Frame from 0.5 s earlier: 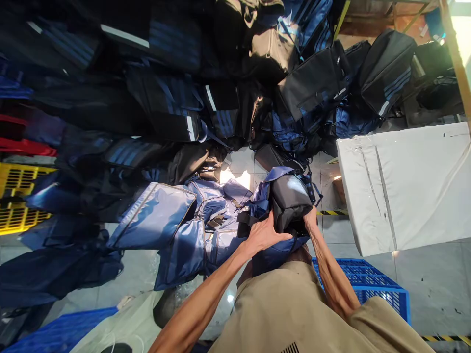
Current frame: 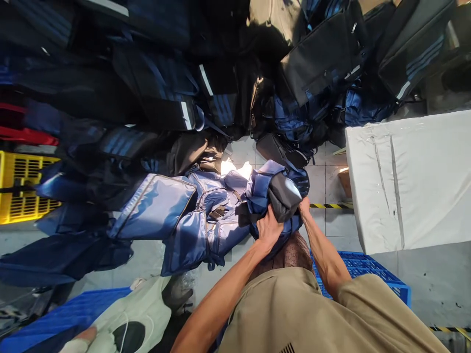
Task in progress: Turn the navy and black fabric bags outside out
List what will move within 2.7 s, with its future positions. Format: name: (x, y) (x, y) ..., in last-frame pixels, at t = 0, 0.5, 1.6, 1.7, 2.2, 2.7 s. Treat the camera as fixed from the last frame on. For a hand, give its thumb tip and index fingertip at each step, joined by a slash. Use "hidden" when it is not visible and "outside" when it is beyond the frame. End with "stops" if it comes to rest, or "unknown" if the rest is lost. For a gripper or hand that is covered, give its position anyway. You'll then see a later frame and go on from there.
navy and black fabric bag: (280, 201) (286, 202) (280, 207) (281, 207) (296, 219) (224, 254)
left hand: (278, 219)/(268, 204) (283, 218)/(277, 207) (287, 252)/(280, 229) (287, 252)/(281, 229) (301, 239)/(311, 235) (275, 230)/(280, 219)

